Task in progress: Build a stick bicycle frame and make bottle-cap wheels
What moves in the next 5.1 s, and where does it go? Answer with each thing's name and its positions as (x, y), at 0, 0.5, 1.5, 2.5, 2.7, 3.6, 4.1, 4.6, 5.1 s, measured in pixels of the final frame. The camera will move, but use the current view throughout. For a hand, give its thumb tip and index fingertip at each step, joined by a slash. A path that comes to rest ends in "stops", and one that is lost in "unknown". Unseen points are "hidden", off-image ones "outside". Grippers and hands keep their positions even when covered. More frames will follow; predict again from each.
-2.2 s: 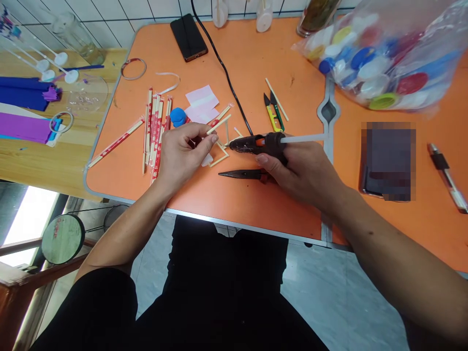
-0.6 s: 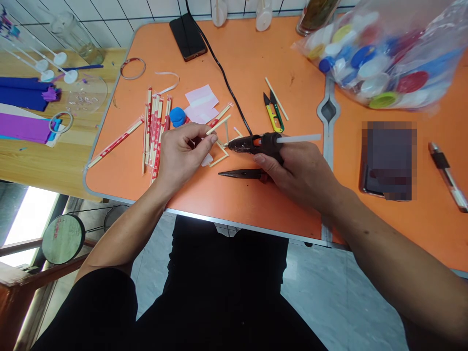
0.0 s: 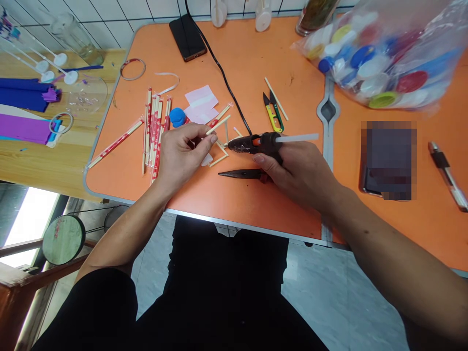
right hand: (252, 154)/(248, 162) (253, 152)/(245, 152) (255, 151)/(247, 149) (256, 151)/(261, 162) (256, 152)/(249, 154) (258, 151)/(266, 165) (258, 149)/(261, 159) (257, 150)/(266, 162) (257, 152)/(268, 167)

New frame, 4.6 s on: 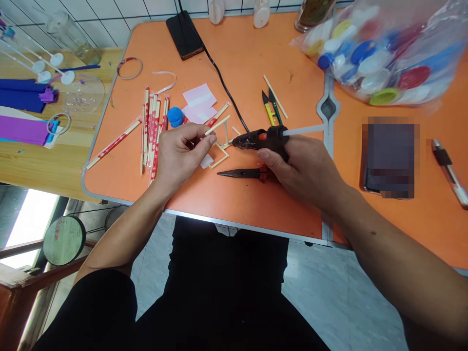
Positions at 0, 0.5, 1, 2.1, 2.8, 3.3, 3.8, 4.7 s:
right hand: (256, 149)/(265, 161) (256, 151)/(267, 166) (258, 149)/(268, 160) (259, 150)/(276, 164) (256, 149)/(267, 164) (258, 147)/(266, 158) (259, 148)/(270, 162) (255, 152)/(269, 168)

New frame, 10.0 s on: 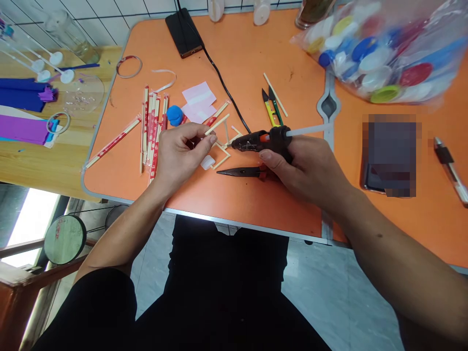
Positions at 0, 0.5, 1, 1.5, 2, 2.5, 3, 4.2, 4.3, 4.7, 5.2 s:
black hot glue gun: (273, 140) (271, 140) (277, 140) (338, 91) (320, 98) (313, 102) stops
right hand: (259, 152)/(274, 167) (256, 151)/(266, 166) (261, 150)/(278, 166) (320, 83)/(319, 92) (312, 107)/(314, 101) (319, 128)/(322, 113) (242, 135)/(231, 131) (232, 136)/(230, 141) (231, 136)/(230, 141) (231, 136)/(228, 141) (242, 132)/(236, 130)

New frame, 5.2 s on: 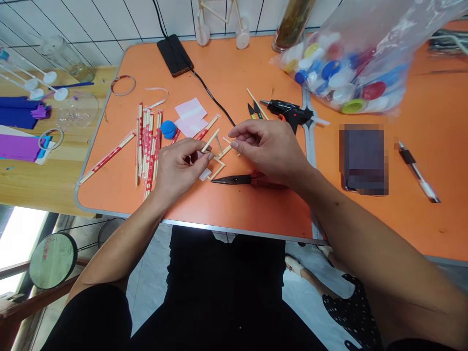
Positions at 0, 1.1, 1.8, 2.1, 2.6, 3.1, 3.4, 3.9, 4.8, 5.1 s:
right hand: (232, 144)/(227, 142) (242, 142)/(239, 145) (245, 141)/(239, 145) (244, 141)/(237, 145) (243, 144)/(236, 146) (241, 147)/(235, 150) (241, 147)/(234, 151) (236, 152)/(230, 156) (224, 164)/(230, 169) (221, 162)/(234, 171)

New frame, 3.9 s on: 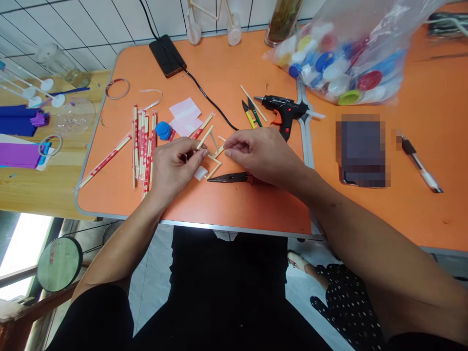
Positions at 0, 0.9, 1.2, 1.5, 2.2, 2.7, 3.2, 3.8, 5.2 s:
wooden stick bicycle frame without wheels: (214, 154) (213, 155) (212, 156) (212, 155) (211, 154) (211, 142) (209, 138) (208, 135) (207, 154)
left hand: (210, 149)/(207, 154) (214, 151)/(208, 154) (210, 151)/(207, 155) (210, 150)/(208, 155) (206, 152)/(206, 153) (204, 151)/(204, 154) (201, 150)/(203, 154) (204, 149)/(203, 151) (209, 136)/(207, 137)
right hand: (230, 150)/(225, 154) (219, 162)/(226, 168) (216, 161)/(229, 169) (217, 162)/(228, 170) (218, 163)/(225, 168) (217, 151)/(220, 156) (218, 144)/(218, 149) (218, 140)/(220, 146) (226, 148)/(233, 163)

